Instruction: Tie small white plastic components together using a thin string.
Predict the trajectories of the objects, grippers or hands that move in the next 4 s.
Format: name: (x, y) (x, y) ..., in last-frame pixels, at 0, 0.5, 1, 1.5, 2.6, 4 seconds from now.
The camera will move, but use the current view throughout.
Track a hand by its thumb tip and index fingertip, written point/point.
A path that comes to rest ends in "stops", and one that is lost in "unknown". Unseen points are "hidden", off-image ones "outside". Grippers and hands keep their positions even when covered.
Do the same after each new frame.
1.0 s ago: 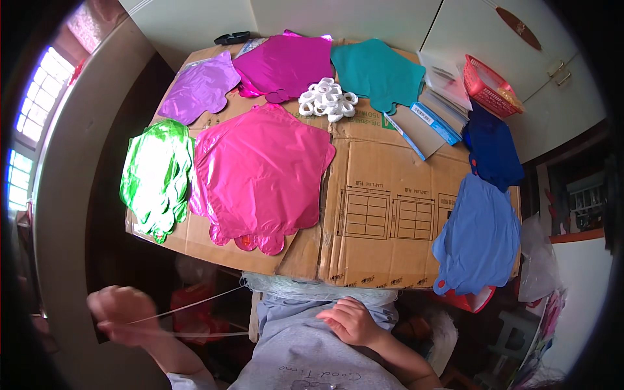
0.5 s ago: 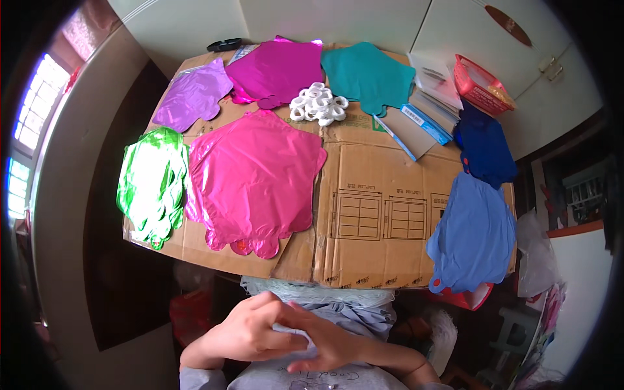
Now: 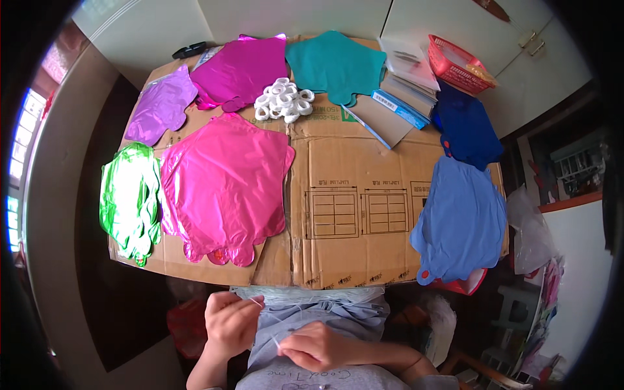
thin white string: (267, 324) (256, 340) (232, 321) (258, 313) (251, 297) (224, 323)
left hand: (254, 316)/(261, 311) (253, 339)/(259, 338) (215, 311)/(217, 303) (235, 316)/(243, 308) (244, 309)/(249, 298) (214, 320)/(218, 321)
right hand: (289, 343)/(283, 343) (273, 332)/(269, 328) (259, 340)/(257, 338) (280, 317)/(279, 318) (276, 334)/(275, 333) (234, 326)/(234, 322)

